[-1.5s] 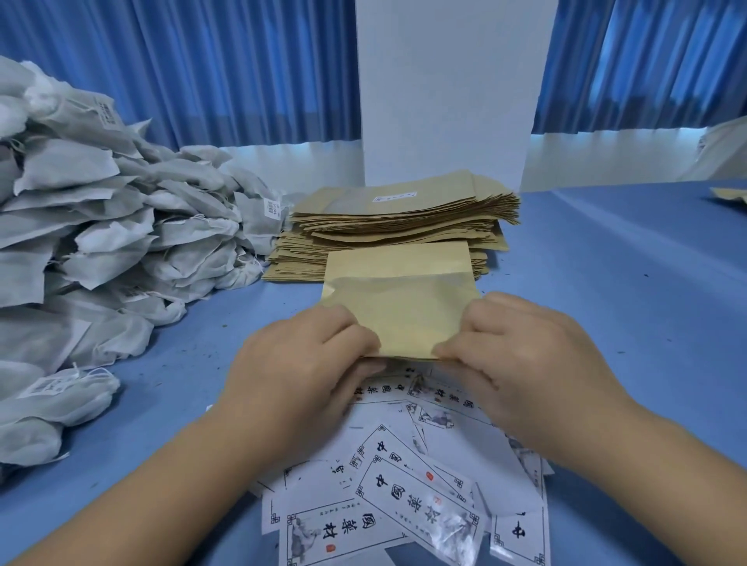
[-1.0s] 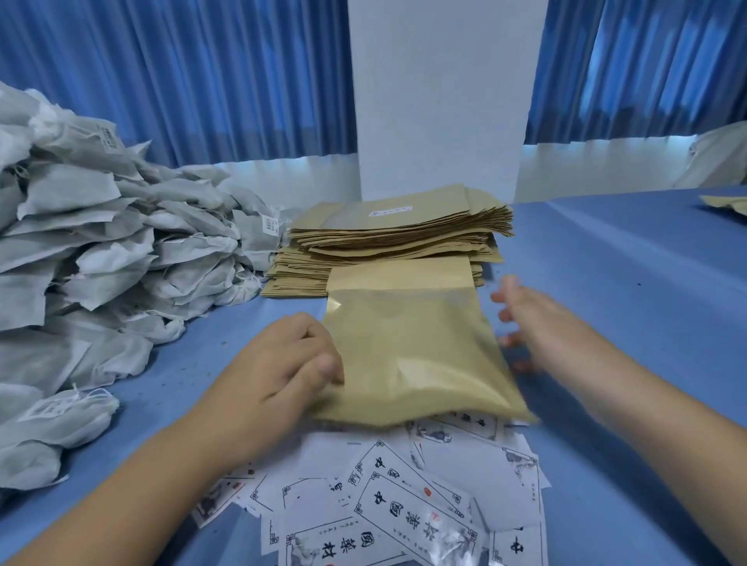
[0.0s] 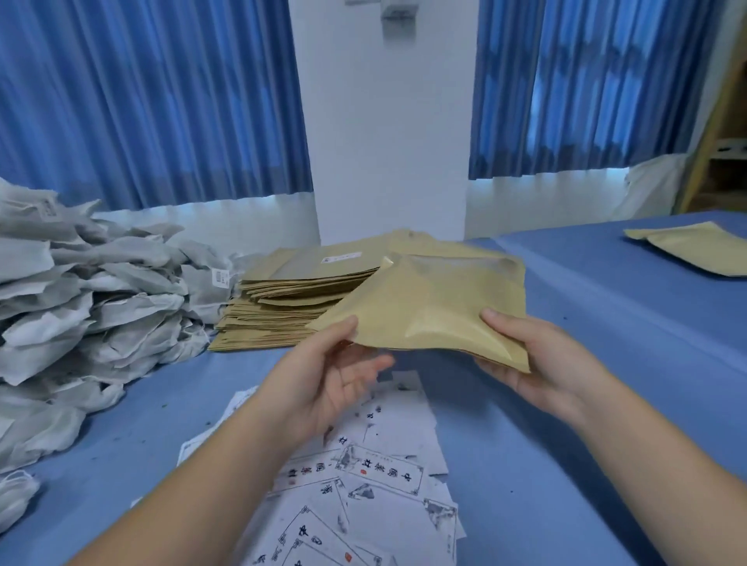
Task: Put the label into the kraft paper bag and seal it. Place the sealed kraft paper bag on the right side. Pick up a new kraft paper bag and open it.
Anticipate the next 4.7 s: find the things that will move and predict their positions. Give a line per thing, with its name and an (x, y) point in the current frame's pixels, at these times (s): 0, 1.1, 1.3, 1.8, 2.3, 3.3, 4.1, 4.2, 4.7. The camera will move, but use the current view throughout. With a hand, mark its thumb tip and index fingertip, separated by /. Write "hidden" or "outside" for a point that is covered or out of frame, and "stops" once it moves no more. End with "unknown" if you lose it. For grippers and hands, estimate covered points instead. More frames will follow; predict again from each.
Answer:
kraft paper bag: (432, 306) outside outside hidden hidden hidden hidden hidden hidden
kraft paper bag: (338, 257) (338, 257) (338, 257) (338, 257) (335, 262) (345, 300) (341, 329) (343, 327) (348, 310)
left hand: (363, 332)/(373, 337) (611, 267)/(617, 268) (545, 254)/(549, 255) (342, 288)/(354, 281) (351, 294)/(353, 281) (228, 331)/(240, 332) (241, 355)/(247, 360) (246, 356)/(257, 359) (230, 345)/(244, 332)
right hand: (481, 317)/(464, 314) (705, 296)/(700, 298) (606, 284)/(601, 283) (428, 307)/(419, 307) (423, 310)/(413, 309) (393, 309)/(386, 301) (402, 305)/(405, 296) (410, 296)/(412, 280) (404, 299)/(397, 278)

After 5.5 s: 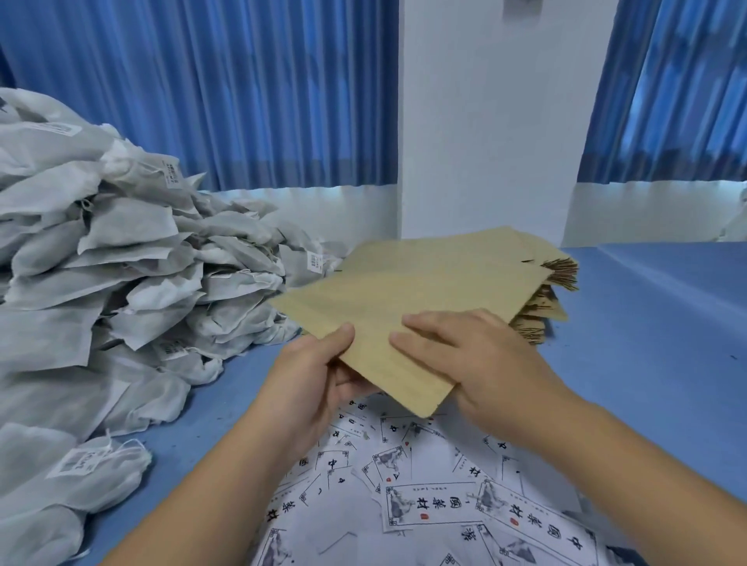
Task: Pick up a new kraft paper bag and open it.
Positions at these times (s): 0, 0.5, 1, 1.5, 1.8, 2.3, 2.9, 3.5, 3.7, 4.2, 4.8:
kraft paper bag: (414, 315) (471, 352) (504, 364) (513, 366) (513, 376) (528, 382) (543, 380) (524, 403) (514, 401) (474, 394) (468, 378)
left hand: (354, 323)/(373, 324) (380, 352)/(374, 389) (412, 358)/(415, 389) (384, 389)/(378, 398) (385, 381)/(386, 394) (409, 388)/(421, 394) (418, 380)/(400, 390) (410, 364)/(407, 346) (380, 373)/(391, 366) (352, 364)/(337, 340) (277, 293)/(263, 269)
right hand: (450, 375)/(399, 340) (402, 460)/(387, 408) (390, 371)/(416, 392) (409, 381)/(416, 393) (408, 381)/(419, 396) (394, 362)/(420, 386) (424, 360)/(452, 379) (421, 369)/(416, 342) (455, 307)/(447, 288) (395, 312)/(366, 307) (373, 333)/(349, 325)

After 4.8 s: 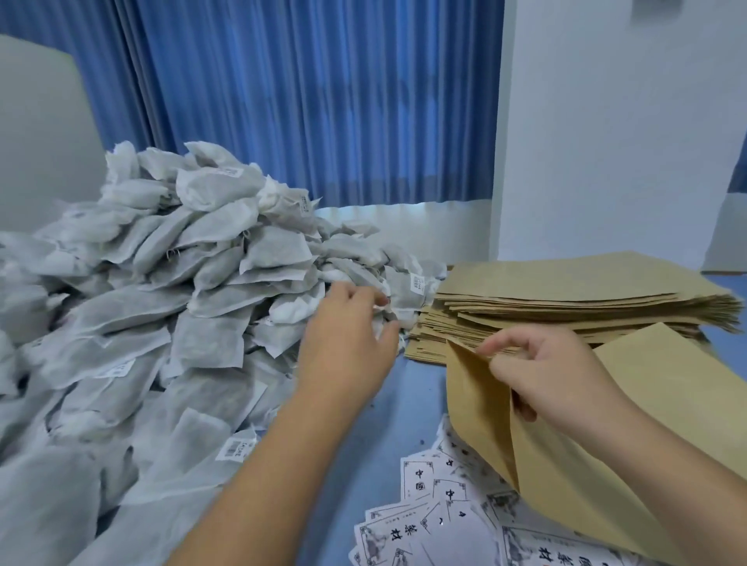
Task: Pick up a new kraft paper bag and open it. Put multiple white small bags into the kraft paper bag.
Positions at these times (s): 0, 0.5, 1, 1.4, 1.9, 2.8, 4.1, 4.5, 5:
kraft paper bag: (619, 432) (622, 427) (654, 441) (658, 446) (668, 444) (691, 434) (655, 436) (657, 434) (673, 440)
small white sachet: (278, 249) (270, 240) (424, 389) (412, 456) (410, 382) (526, 441) (522, 371) (521, 372) (530, 373)
small white sachet: (356, 304) (356, 304) (356, 304) (356, 304) (356, 304) (356, 304) hidden (375, 297) (427, 369)
left hand: (398, 318)/(385, 294) (271, 261)/(273, 252) (418, 384)/(414, 378) (404, 473)/(418, 394) (397, 387)/(401, 372) (520, 432)/(526, 428) (369, 308)/(383, 280) (371, 301)/(370, 283) (420, 333)/(421, 325)
right hand: (495, 365)/(472, 356) (497, 371)/(470, 362) (503, 362)/(480, 355) (506, 366)/(481, 358) (510, 367)/(482, 358) (510, 359)/(492, 363) (529, 345)/(509, 342) (525, 345)/(509, 344) (534, 340)/(517, 338)

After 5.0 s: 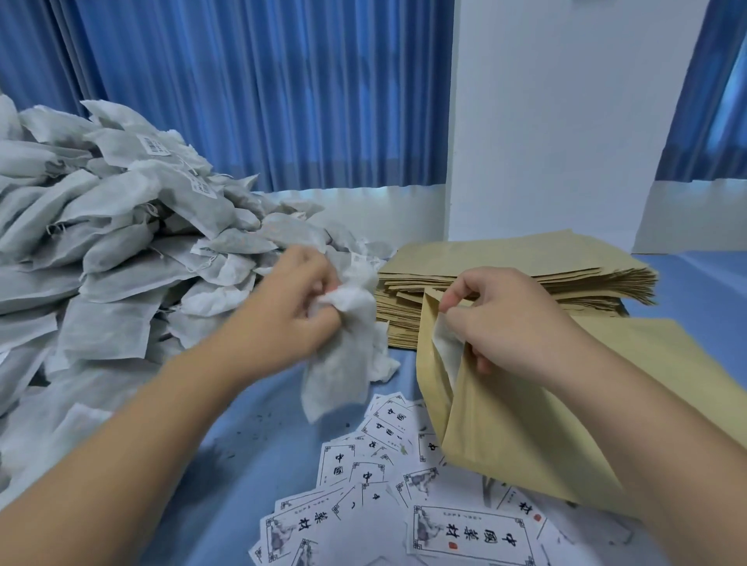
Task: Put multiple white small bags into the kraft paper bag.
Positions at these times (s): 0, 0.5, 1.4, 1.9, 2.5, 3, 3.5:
kraft paper bag: (578, 408) (572, 408) (583, 402) (589, 416) (581, 435) (580, 439) (569, 442)
small white sachet: (342, 348) (385, 425) (443, 403) (448, 376) (432, 362) (437, 393) hidden
left hand: (335, 310)/(337, 301) (382, 453)/(399, 407) (411, 372)/(432, 383) (437, 352)/(445, 377) (439, 383)/(407, 319) (441, 400)/(470, 374) (446, 392)/(478, 401)
right hand: (455, 314)/(438, 313) (456, 320)/(438, 320) (446, 315)/(423, 301) (461, 314)/(434, 305) (459, 316)/(444, 324) (442, 319)/(439, 335) (453, 322)/(443, 322)

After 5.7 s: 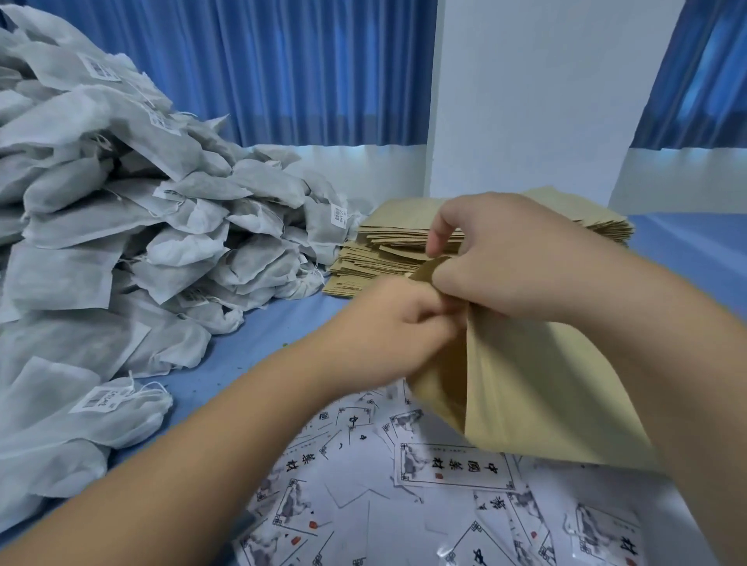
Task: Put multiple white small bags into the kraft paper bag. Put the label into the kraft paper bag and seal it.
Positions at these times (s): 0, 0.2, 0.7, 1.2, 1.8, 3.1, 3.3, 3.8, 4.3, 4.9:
kraft paper bag: (560, 379) (572, 355) (576, 358) (578, 357) (558, 377) (677, 443) outside outside outside outside
white printed label: (455, 467) (455, 467) (461, 470) (446, 334) (479, 366) (576, 431) (667, 472) (687, 466) (713, 479) outside
left hand: (453, 328)/(454, 355) (407, 343)/(410, 359) (454, 495)/(459, 439) (409, 311)/(416, 305) (458, 377)/(450, 379) (482, 329)/(451, 256) (583, 425)/(570, 412) (690, 540)/(646, 494) (687, 475)/(643, 482) (658, 467)/(678, 369)
right hand: (443, 273)/(427, 264) (468, 262)/(458, 256) (473, 272)/(461, 273) (479, 266)/(466, 267) (459, 272)/(441, 271) (561, 333)/(519, 291) (662, 357)/(626, 296) (718, 364)/(708, 311) (663, 375)/(649, 338) (681, 430)/(696, 374)

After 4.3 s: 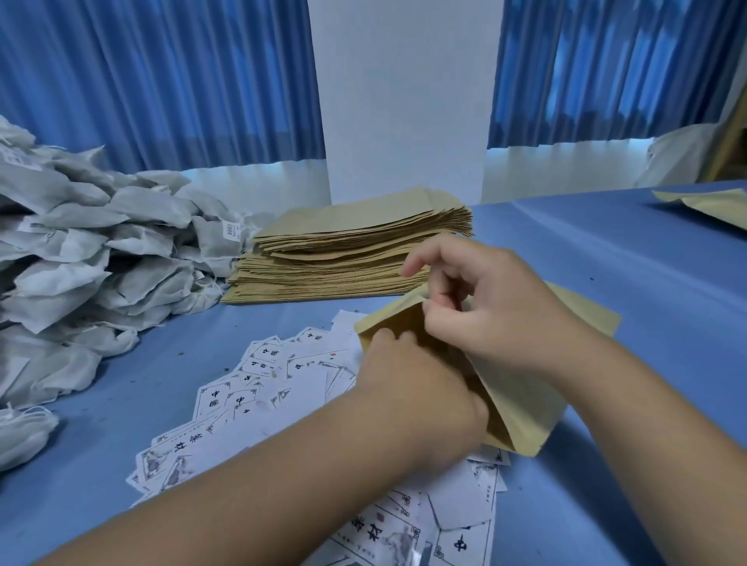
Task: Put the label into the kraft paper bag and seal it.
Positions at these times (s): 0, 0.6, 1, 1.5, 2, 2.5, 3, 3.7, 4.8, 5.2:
kraft paper bag: (514, 356) (529, 361) (524, 336) (523, 338) (510, 329) (490, 333) (489, 321) (493, 320) (496, 321) (499, 323)
left hand: (465, 377)/(443, 390) (441, 374)/(450, 305) (439, 410)/(475, 379) (448, 427)/(467, 381) (423, 366)/(439, 337) (358, 356)/(388, 337) (384, 334)/(381, 335) (371, 357)/(379, 348) (393, 354)/(390, 352) (411, 363)/(407, 365)
right hand: (427, 308)/(404, 283) (437, 342)/(438, 302) (487, 458)/(483, 421) (541, 446)/(521, 441) (567, 366)/(548, 380) (491, 451)/(476, 403) (518, 401)/(511, 388) (524, 385)/(559, 401) (524, 380)/(542, 397) (516, 385)/(525, 398)

